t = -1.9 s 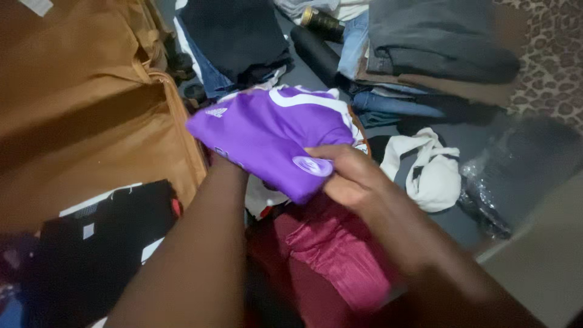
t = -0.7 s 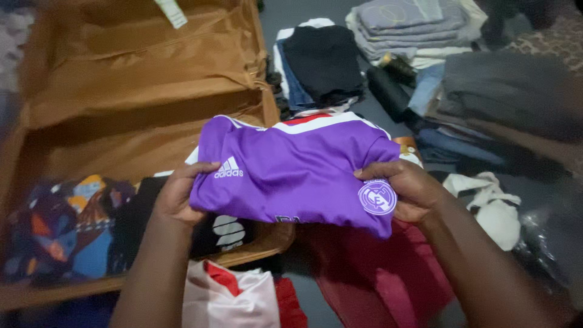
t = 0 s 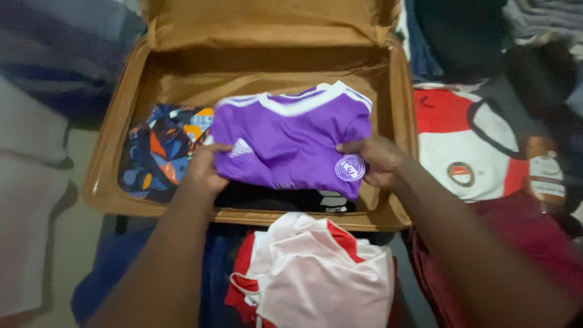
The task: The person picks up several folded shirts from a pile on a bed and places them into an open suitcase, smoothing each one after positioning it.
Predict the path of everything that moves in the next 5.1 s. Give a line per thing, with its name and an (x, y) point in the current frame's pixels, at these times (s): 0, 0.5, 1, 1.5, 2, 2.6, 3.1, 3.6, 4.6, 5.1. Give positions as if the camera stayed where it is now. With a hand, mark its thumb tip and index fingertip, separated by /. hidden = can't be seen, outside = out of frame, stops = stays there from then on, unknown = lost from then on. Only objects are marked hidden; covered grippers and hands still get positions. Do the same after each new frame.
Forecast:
purple Adidas jersey: (291, 141) (291, 155) (288, 162) stops
red and white Feyenoord jersey: (466, 146) (466, 146) (466, 146) (466, 146) (466, 146) (466, 146) (466, 146) (449, 149) (440, 129) (437, 136)
left hand: (232, 147)/(238, 139) (248, 170)/(235, 144) (232, 183)/(223, 160) (240, 174)/(234, 151) (280, 206)/(274, 164) (264, 198)/(262, 176) (321, 189)/(323, 171) (428, 173)/(426, 161) (475, 132)/(473, 146) (443, 150)/(443, 145)
right hand: (343, 149)/(336, 147) (327, 180)/(329, 176) (327, 194)/(337, 186) (343, 199)/(357, 173) (306, 203)/(309, 184) (342, 190)/(341, 176) (454, 188)/(456, 171) (424, 197)/(442, 160) (486, 153)/(469, 147) (542, 149)/(482, 154)

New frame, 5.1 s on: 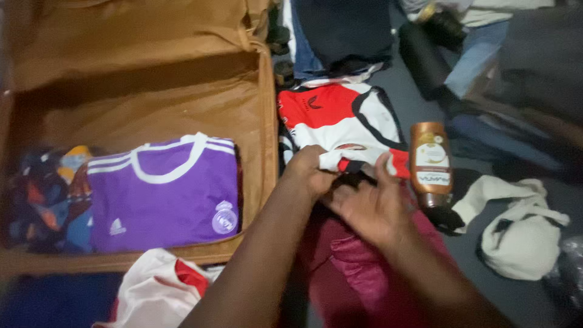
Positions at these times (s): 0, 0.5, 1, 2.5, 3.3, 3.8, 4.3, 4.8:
red and white Feyenoord jersey: (342, 129) (352, 123) (350, 128) (221, 170) (179, 187) (168, 191) (161, 191) (158, 193)
left hand: (327, 152)/(333, 144) (308, 144)/(331, 138) (289, 102)/(310, 92) (103, 192)/(95, 163) (104, 232)/(95, 202) (86, 233)/(53, 209) (144, 243)/(136, 213) (139, 241)/(124, 213)
right hand: (385, 152)/(345, 158) (365, 137)/(356, 132) (380, 133)/(369, 126) (257, 167)/(259, 165) (210, 217)/(217, 198) (212, 212)/(229, 175) (164, 239)/(168, 221) (199, 210)/(199, 203)

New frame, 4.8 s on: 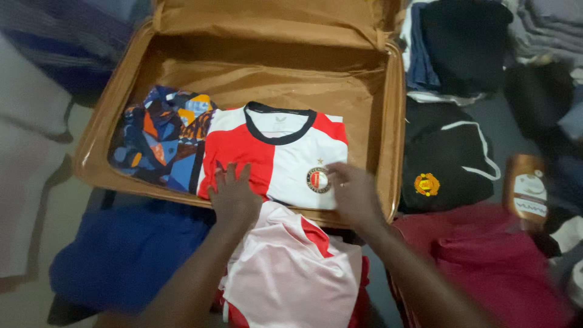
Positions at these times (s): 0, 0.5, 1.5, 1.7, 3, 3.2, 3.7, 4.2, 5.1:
red and white Feyenoord jersey: (275, 155) (264, 159) stops
black Manchester United jersey: (446, 157) (447, 160) (436, 152) (446, 148) (479, 124) (494, 128) (488, 167) (488, 187) (485, 185)
left hand: (254, 192)/(247, 163) (358, 198)/(367, 179) (435, 193)/(439, 183) (425, 180)/(420, 185) (441, 147)/(451, 145) (419, 115)/(436, 111) (409, 135)/(407, 138) (446, 147)/(418, 131) (445, 132)/(436, 112)
right hand: (333, 176)/(330, 171) (419, 194)/(417, 196) (424, 186)/(410, 191) (437, 181)/(421, 184) (508, 133)/(495, 131) (525, 144)/(509, 137) (550, 192)/(528, 190) (530, 218)/(508, 213) (520, 215)/(499, 208)

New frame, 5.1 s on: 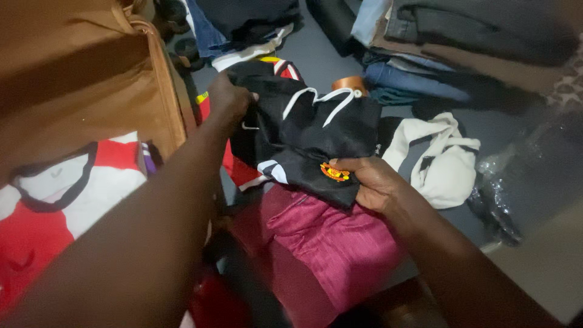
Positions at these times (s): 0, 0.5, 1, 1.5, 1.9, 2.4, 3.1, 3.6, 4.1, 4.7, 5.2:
black Manchester United jersey: (308, 137) (301, 138) (301, 139) (305, 139) (310, 138) (307, 118) (146, 127) outside (12, 224) (34, 226) (27, 222)
left hand: (256, 94)/(238, 75) (233, 104)/(225, 104) (251, 103)/(242, 103) (264, 107)/(242, 110) (264, 117)/(240, 126) (247, 112)/(257, 126) (78, 145)/(117, 131) outside outside outside outside
right hand: (332, 162)/(322, 158) (326, 162)/(318, 150) (326, 162)/(319, 154) (329, 162)/(322, 157) (333, 154)/(322, 152) (327, 135)/(314, 135) (125, 170)/(122, 167) outside (77, 208)/(84, 211) (80, 240)/(100, 224) (75, 228)/(92, 214)

